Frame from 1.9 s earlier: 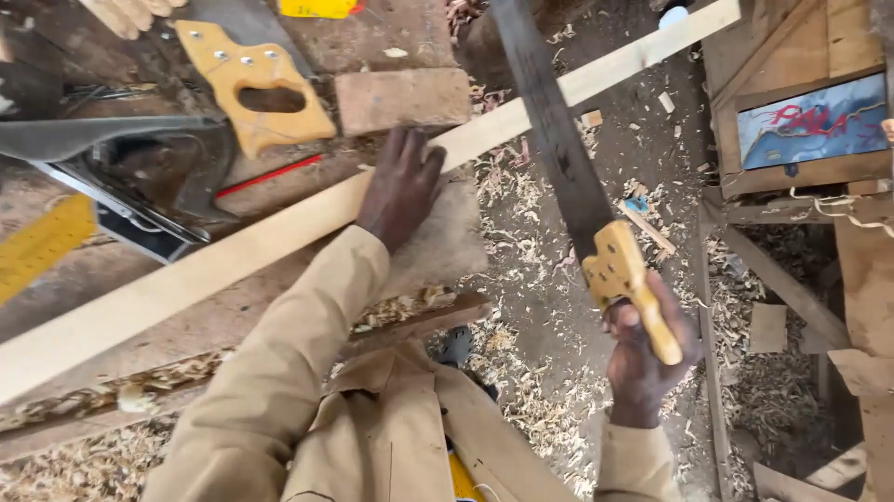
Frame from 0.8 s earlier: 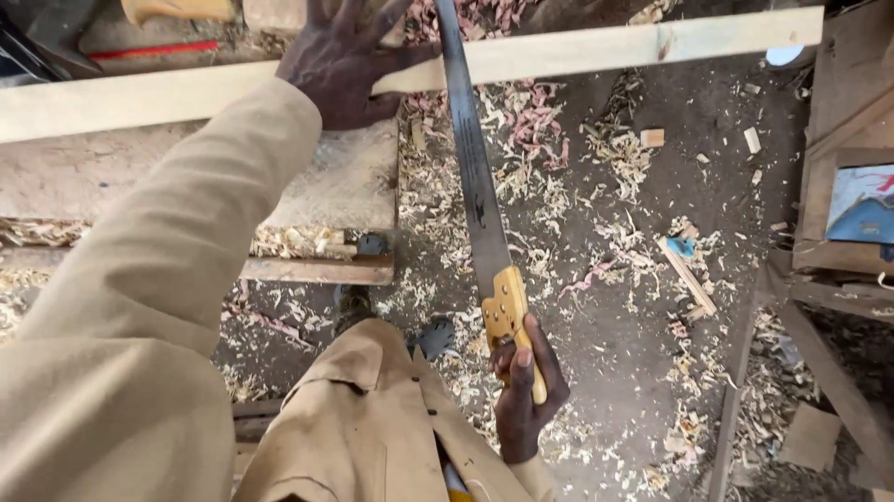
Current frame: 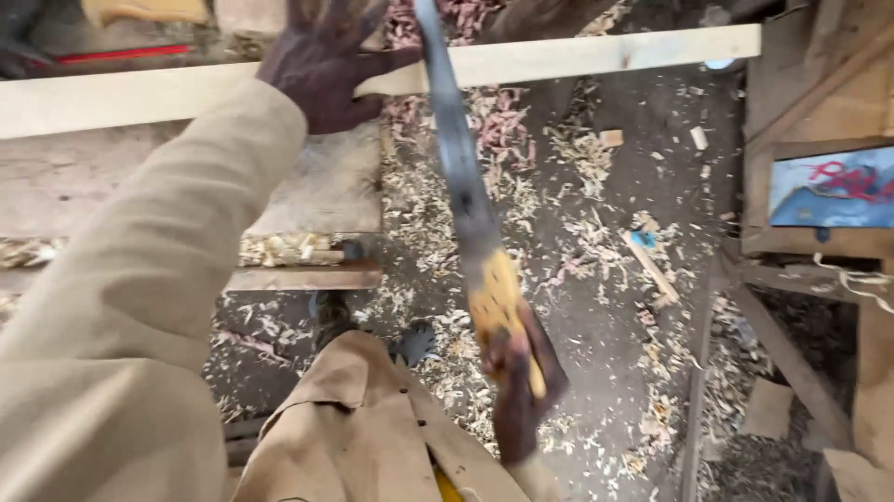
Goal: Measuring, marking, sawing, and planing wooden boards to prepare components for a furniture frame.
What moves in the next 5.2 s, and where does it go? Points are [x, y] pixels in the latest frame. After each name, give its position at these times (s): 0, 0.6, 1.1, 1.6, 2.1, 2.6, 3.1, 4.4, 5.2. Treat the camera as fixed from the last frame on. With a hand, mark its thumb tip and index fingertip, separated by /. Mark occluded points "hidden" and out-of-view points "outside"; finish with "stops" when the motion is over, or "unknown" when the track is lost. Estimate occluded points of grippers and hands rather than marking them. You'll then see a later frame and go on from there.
hand saw with yellow wooden handle: [468, 195] [452, 106] [442, 86] [456, 146] [452, 216] [451, 242] [455, 229] [466, 209] [456, 49]
long pale wooden board: [217, 91] [180, 84] [145, 70] [119, 64] [84, 66] [116, 72] [108, 67] stops
left hand: [389, 104]/[424, 49] [393, 104]/outside [388, 106]/outside [393, 103]/outside [391, 105]/outside [393, 105]/outside [386, 102]/outside [399, 104]/outside [398, 103]/outside
right hand: [518, 340]/[522, 308] [483, 239]/[494, 198] [484, 231]/[495, 195] [480, 287]/[501, 246] [485, 375]/[487, 346] [468, 407]/[477, 370] [475, 398]/[480, 369] [482, 350]/[487, 329] [474, 208]/[472, 173]

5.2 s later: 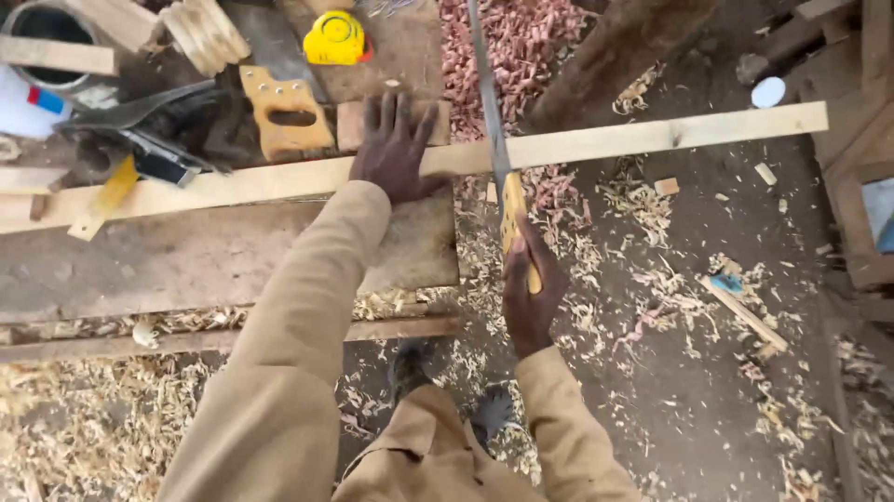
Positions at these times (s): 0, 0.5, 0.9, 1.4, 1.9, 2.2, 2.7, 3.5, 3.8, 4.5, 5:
hand saw with yellow wooden handle: [496, 132] [494, 117] [519, 279] [507, 252] [504, 194] [517, 260] [511, 218] [503, 172] [513, 309] [504, 224] [489, 207]
long pale wooden board: [265, 183] [267, 177] [267, 179] [271, 167] [270, 174] [281, 184] [280, 174] [271, 187] [251, 174] [276, 187] [276, 198]
left hand: [457, 177]/[434, 103] [450, 181]/[435, 108] [453, 180]/[430, 106] [456, 183]/[436, 110] [458, 182]/[439, 107] [463, 183]/[442, 107] [460, 180]/[437, 105] [461, 180]/[438, 105] [456, 183]/[433, 107] [456, 178]/[457, 172] [455, 207]/[443, 169]
right hand: [523, 245]/[519, 219] [526, 245]/[527, 215] [556, 394]/[529, 368] [540, 396]/[530, 371] [534, 332]/[529, 306] [542, 386]/[526, 392] [537, 346]/[524, 330] [529, 228]/[538, 199] [541, 453]/[532, 429] [547, 310]/[560, 274] [541, 282]/[545, 252]

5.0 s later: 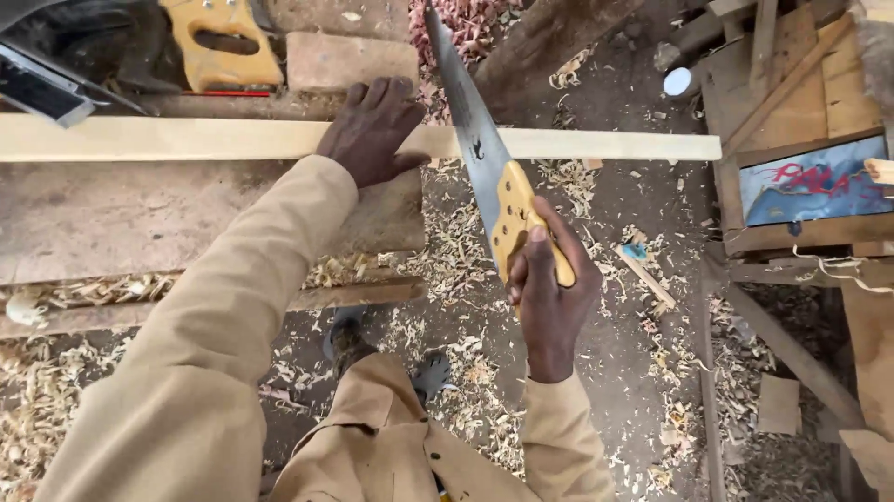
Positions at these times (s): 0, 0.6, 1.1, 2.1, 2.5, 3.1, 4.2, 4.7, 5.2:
hand saw with yellow wooden handle: [485, 156] [477, 138] [480, 143] [477, 153] [482, 182] [463, 225] outside outside hidden
long pale wooden board: [217, 138] [212, 135] [211, 132] [206, 145] [217, 129] [194, 124] [96, 162] [90, 136] [243, 82]
metal hand plane: [63, 42] [63, 42] [63, 42] [63, 42] [63, 42] [63, 42] [63, 42] [127, 2] [496, 152]
left hand: [427, 160]/[415, 117] [426, 132]/[447, 97] [429, 129]/[450, 90] [412, 110]/[419, 65] [381, 66]/[362, 18] [381, 68]/[362, 20] [391, 69]/[388, 73] [365, 63]/[359, 30] [378, 53]/[359, 17]
right hand: [539, 234]/[539, 205] [527, 227]/[525, 194] [537, 250]/[528, 220] [534, 250]/[520, 227] [541, 297]/[535, 266] [502, 281]/[490, 262] [59, 59]/[4, 49] [202, 57]/[174, 12] [570, 175]/[533, 204]

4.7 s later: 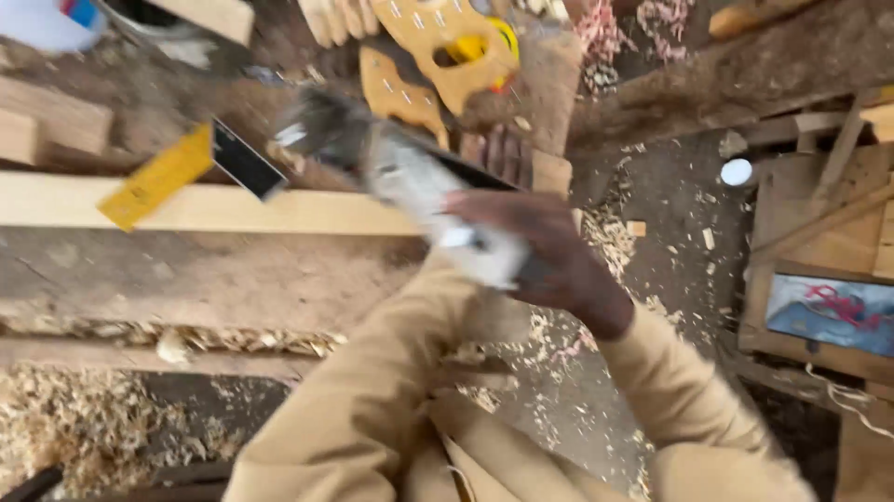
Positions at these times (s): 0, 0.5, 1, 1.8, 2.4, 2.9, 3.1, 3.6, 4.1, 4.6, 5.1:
long pale wooden board: [265, 209] [438, 209] [460, 199] [455, 214] [452, 227] [454, 256] [449, 248] [444, 228] [450, 222] [440, 217] [417, 212]
metal hand plane: [412, 181] [628, 296] [622, 235] [633, 253] [617, 362] [601, 392] [602, 338] [614, 265] [614, 257] [610, 246] [617, 275]
left hand: [533, 194]/[538, 165] [552, 192]/[546, 158] [552, 191]/[548, 180] [558, 192]/[556, 158] [579, 255]/[599, 210] [568, 279]/[554, 242] [564, 271]/[535, 232] [566, 248]/[533, 225] [533, 220]/[537, 212] stops
right hand: [490, 272]/[465, 215] [696, 344]/[659, 366] [644, 323]/[658, 301] [688, 302]/[652, 309] [642, 363]/[627, 351] [650, 395]/[626, 378] [672, 370]/[640, 352] [672, 335]/[638, 337] [677, 301]/[651, 318] [681, 297]/[652, 309] [697, 312]/[668, 332]

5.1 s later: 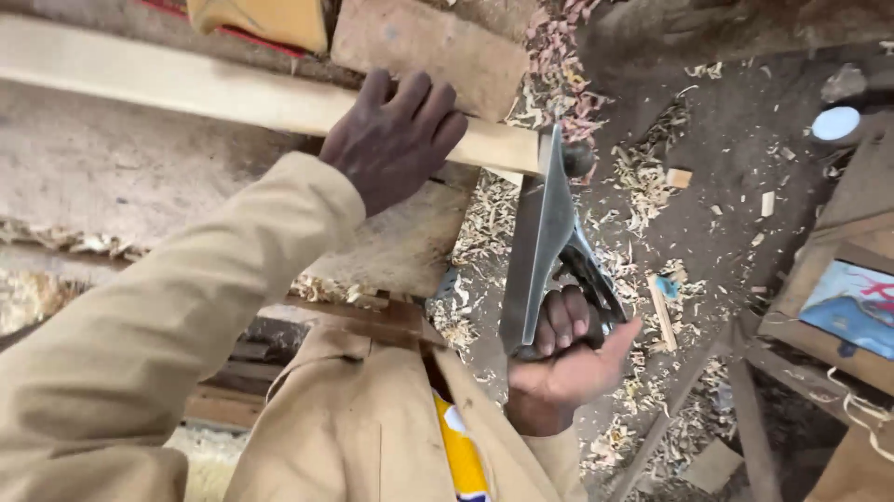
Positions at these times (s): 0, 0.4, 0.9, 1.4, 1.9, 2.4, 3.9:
long pale wooden board: [251, 96] [274, 96] [271, 109] [255, 107] [301, 109] [258, 105] outside
metal hand plane: [550, 237] [560, 231] [556, 224] [546, 249] [565, 184] [556, 224] outside
left hand: [441, 131]/[445, 126] [452, 135]/[452, 129] [446, 141]/[446, 129] [445, 146]/[443, 137] [447, 133]/[447, 131] [456, 144]/[439, 135] outside
right hand: [644, 310]/[587, 329] [636, 312]/[579, 326] [632, 305]/[587, 285] [629, 332]/[569, 347] [635, 278]/[588, 283] [647, 300]/[584, 308] outside

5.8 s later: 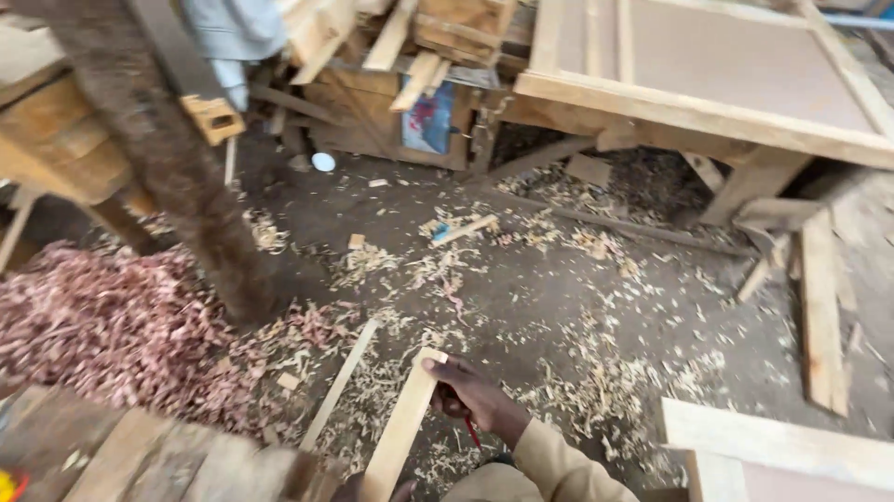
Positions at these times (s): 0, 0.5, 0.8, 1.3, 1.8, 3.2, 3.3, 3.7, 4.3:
long pale wooden board: [391, 446] [553, 363] [468, 191] [649, 71] [689, 22] [678, 17] stops
red pencil: [471, 430] [622, 341] hidden hidden hidden [689, 94] [688, 97] [690, 85] [691, 88]
right hand: [423, 363]/[428, 384] [601, 335]/[593, 333] unknown

